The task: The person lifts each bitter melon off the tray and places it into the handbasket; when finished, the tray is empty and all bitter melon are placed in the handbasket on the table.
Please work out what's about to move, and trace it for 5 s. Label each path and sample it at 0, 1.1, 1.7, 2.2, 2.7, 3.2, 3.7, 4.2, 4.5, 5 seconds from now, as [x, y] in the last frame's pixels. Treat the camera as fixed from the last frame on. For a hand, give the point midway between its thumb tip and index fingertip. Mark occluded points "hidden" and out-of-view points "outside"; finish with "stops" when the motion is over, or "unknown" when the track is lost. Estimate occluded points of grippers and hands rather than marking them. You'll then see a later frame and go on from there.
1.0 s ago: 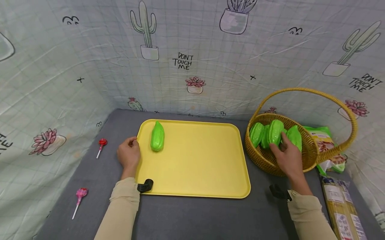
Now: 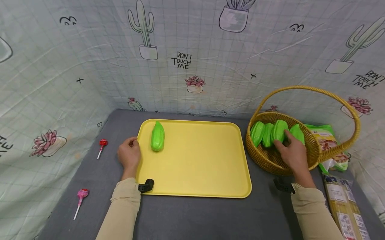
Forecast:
right hand: [280, 134] [278, 133] [251, 132] [219, 135] [213, 136] [208, 136] [201, 138] [192, 141] [187, 142] [178, 143]

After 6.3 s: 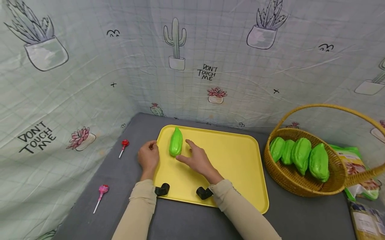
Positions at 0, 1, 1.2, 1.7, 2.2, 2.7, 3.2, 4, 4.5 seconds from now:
green bitter melon: [176, 143] [176, 143] [175, 142] [176, 142] [175, 142] [175, 141] [176, 139] [179, 136] [182, 135]
right hand: [179, 148] [171, 145] [169, 145] [171, 147] [171, 147] [171, 146] [172, 144] [176, 142] [178, 142]

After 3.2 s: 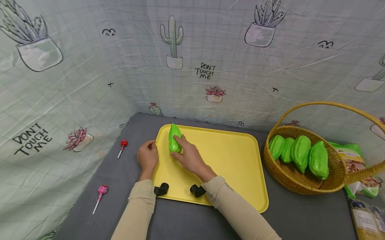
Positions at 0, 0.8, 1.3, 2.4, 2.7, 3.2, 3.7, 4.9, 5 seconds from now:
green bitter melon: [174, 139] [178, 136] [180, 134] [195, 134] [199, 133] [209, 131] [213, 131] [227, 132] [229, 132]
right hand: [171, 144] [174, 142] [177, 141] [191, 143] [196, 142] [206, 140] [211, 140] [225, 141] [227, 141]

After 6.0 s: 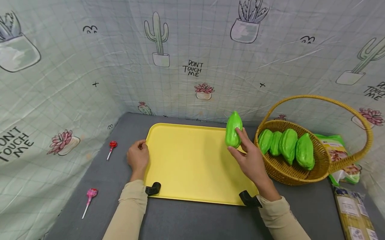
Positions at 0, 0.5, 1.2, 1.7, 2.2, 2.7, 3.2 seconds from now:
green bitter melon: [234, 130] [246, 133] [254, 135] [257, 136] [263, 138] [268, 137] hidden
right hand: [232, 138] [243, 141] [252, 142] [256, 143] [261, 144] [266, 143] unknown

